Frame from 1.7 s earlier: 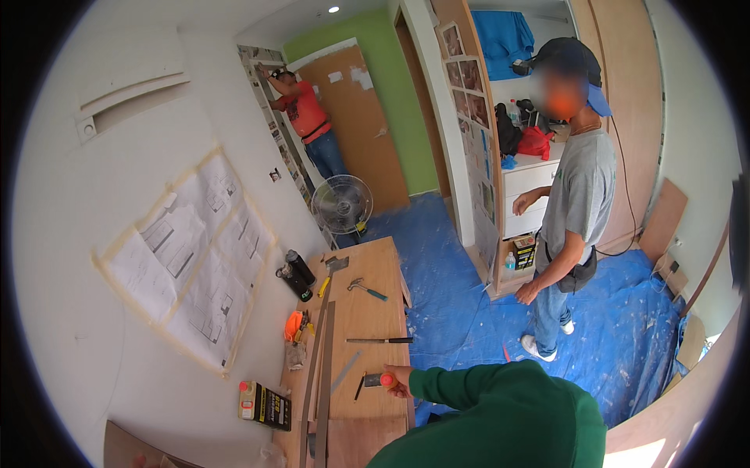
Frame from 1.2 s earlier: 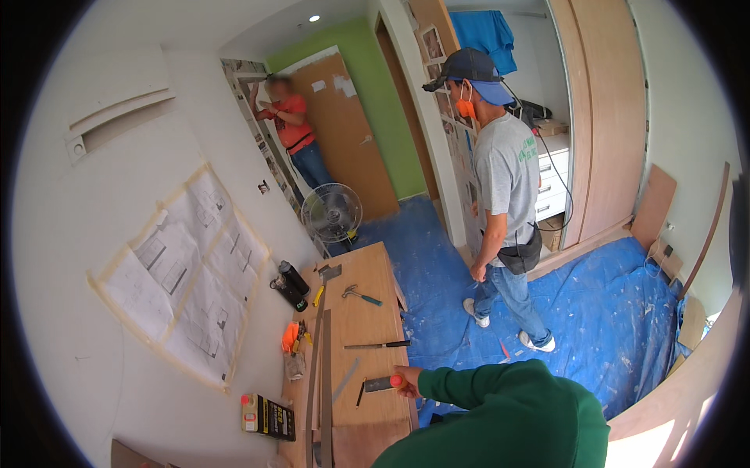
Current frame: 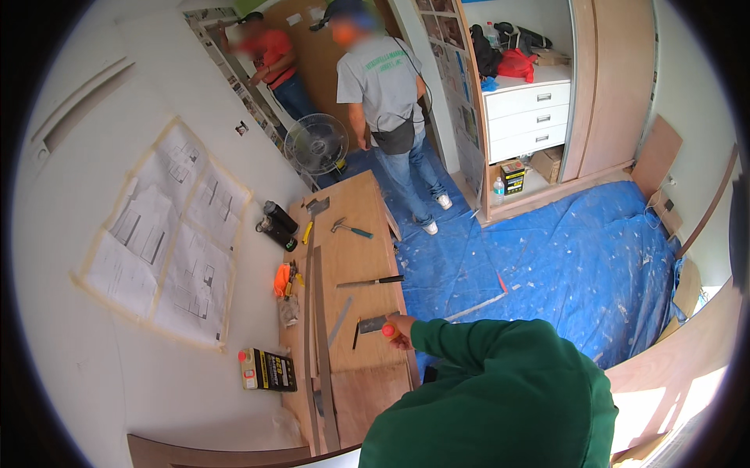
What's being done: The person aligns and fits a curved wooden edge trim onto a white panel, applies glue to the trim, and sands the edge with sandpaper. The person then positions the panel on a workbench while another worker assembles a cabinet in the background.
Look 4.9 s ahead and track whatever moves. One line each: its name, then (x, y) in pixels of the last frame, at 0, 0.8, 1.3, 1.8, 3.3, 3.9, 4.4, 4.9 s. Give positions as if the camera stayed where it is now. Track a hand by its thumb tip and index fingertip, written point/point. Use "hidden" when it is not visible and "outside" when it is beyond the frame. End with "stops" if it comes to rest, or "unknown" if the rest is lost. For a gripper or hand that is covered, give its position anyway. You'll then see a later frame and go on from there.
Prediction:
white and wood-grain panel: (322, 461) (210, 466) outside outside outside outside stops
small glue bottle with red cap: (389, 332) (403, 335) (405, 330) (397, 340) (399, 335) (401, 326) (396, 320) (393, 324)
right hand: (386, 314)/(387, 331) (398, 319)/(401, 336) (402, 314)/(402, 331) (392, 324)/(395, 341) (394, 319)/(397, 336) (396, 313)/(398, 328) (391, 306)/(392, 322) (388, 311)/(389, 328)

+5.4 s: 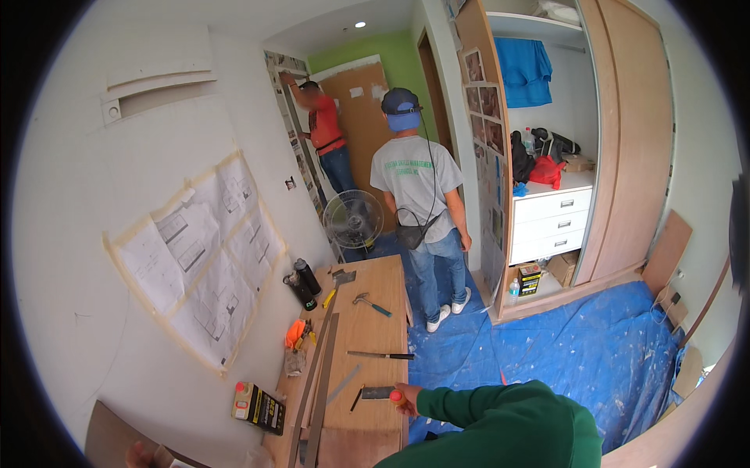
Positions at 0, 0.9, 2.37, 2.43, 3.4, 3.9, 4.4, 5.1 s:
white and wood-grain panel: (182, 461) outside outside outside hidden hidden hidden outside
small glue bottle with red cap: (396, 398) (355, 380) (326, 398) stops
right hand: (395, 383)/(393, 398) (357, 367)/(360, 386) (323, 392)/(333, 407) (323, 392)/(333, 407) (354, 383)/(357, 386) (358, 384)/(361, 387) stops

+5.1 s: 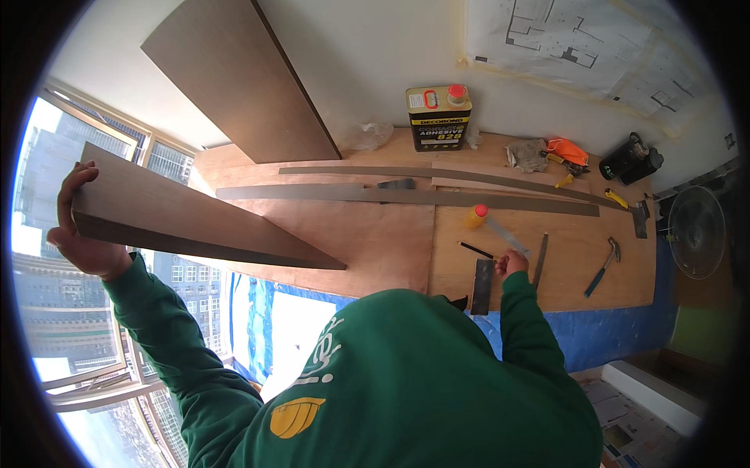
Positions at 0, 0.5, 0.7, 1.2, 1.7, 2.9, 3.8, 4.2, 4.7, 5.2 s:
white and wood-grain panel: (187, 219) (181, 222) (180, 223) (153, 229) (133, 245) (136, 237) (168, 214) (164, 213) (165, 215) (164, 225)
folded dark sandpaper: (397, 185) (397, 185) (397, 185) (397, 185) (397, 185) (397, 185) (393, 182) (407, 184) (431, 183) (438, 204)
left hand: (49, 242)/(84, 168) (49, 251)/(81, 173) (51, 256)/(80, 177) (55, 268)/(86, 173) (99, 246)/(96, 171) (138, 257)/(96, 180) (98, 320)/(74, 195) (99, 306)/(78, 189) (101, 285)/(79, 181) (104, 272)/(80, 178)
right hand: (508, 248)/(505, 252) (492, 253)/(489, 255) (475, 250)/(473, 253) (425, 214)/(424, 218) (429, 226)/(430, 228) (411, 192)/(416, 187) (410, 185)/(413, 185) (423, 181)/(426, 181) (453, 189)/(453, 186) (455, 175)/(452, 183)

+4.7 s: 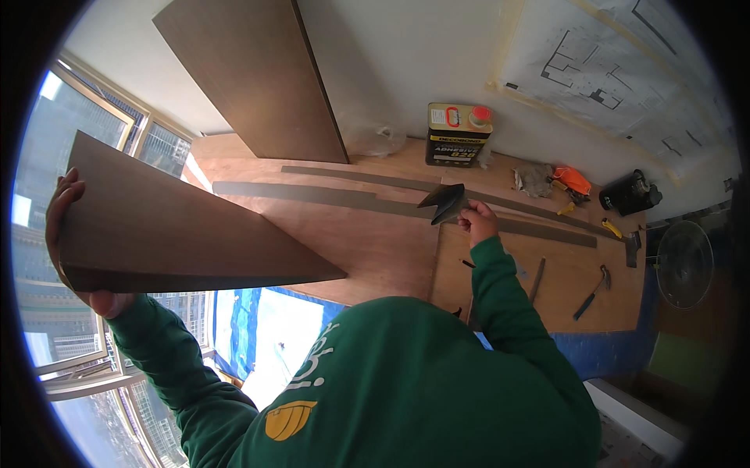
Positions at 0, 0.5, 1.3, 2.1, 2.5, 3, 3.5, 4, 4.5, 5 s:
white and wood-grain panel: (176, 232) (176, 244) (189, 247) (146, 273) (157, 304) (148, 301) stops
folded dark sandpaper: (445, 202) (455, 228) (423, 283) (408, 279) (401, 209) hidden hidden hidden hidden hidden
left hand: (103, 320)/(70, 181) (105, 303)/(71, 177) (96, 311)/(68, 178) (126, 298)/(74, 182) (148, 280)/(85, 183) (144, 252)/(73, 168) (141, 250)/(65, 181) (145, 244)/(73, 172) (144, 247)/(56, 161) (147, 247)/(54, 164)
right hand: (463, 208)/(463, 205) (470, 198)/(466, 205) (429, 260)/(420, 264) (430, 291)/(409, 261) (439, 213)/(409, 172) unknown

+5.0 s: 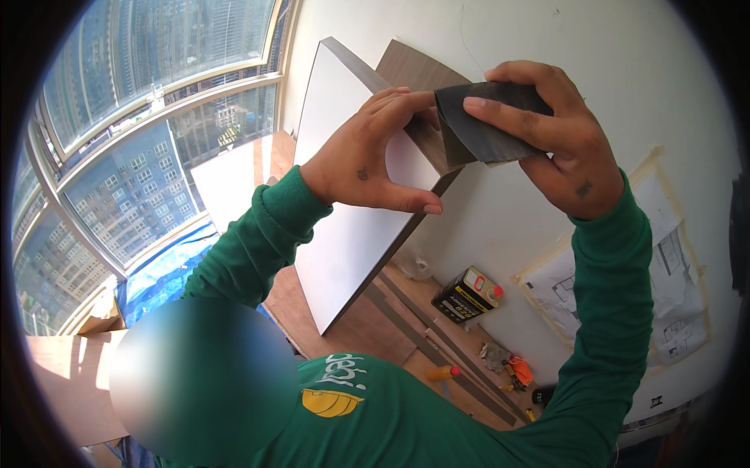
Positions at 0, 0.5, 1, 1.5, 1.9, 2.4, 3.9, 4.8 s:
folded dark sandpaper: (485, 124) (506, 122) (504, 131) (503, 129) (502, 128) (500, 130) (498, 131) (489, 138)
right hand: (538, 137)/(478, 106) (535, 147)/(498, 102) (533, 147)/(497, 110) (530, 146)/(492, 110) (528, 143)/(491, 108) (525, 145)/(489, 112) (528, 148)/(488, 113) (507, 160)/(496, 119)

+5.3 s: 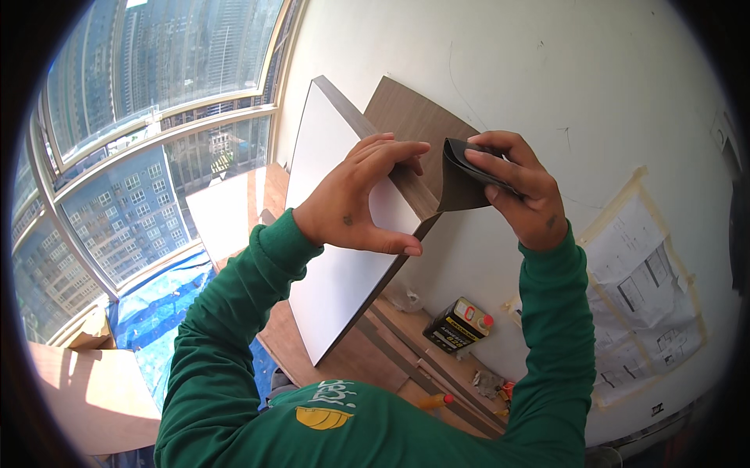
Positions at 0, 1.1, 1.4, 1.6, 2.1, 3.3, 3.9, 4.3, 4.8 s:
white and wood-grain panel: (339, 256) (342, 256) (352, 256) (357, 257) (360, 261) (346, 254) stops
folded dark sandpaper: (471, 177) (464, 203) (450, 223) (442, 231) (494, 193) (456, 158) (472, 174) (474, 178) (484, 167)
right hand: (497, 192)/(467, 158) (471, 224)/(471, 180) (439, 240)/(455, 204) (431, 247)/(445, 218) (489, 214)/(510, 173) (501, 161)/(444, 147) (504, 189)/(461, 155) (494, 198)/(469, 162) (512, 183)/(481, 146)

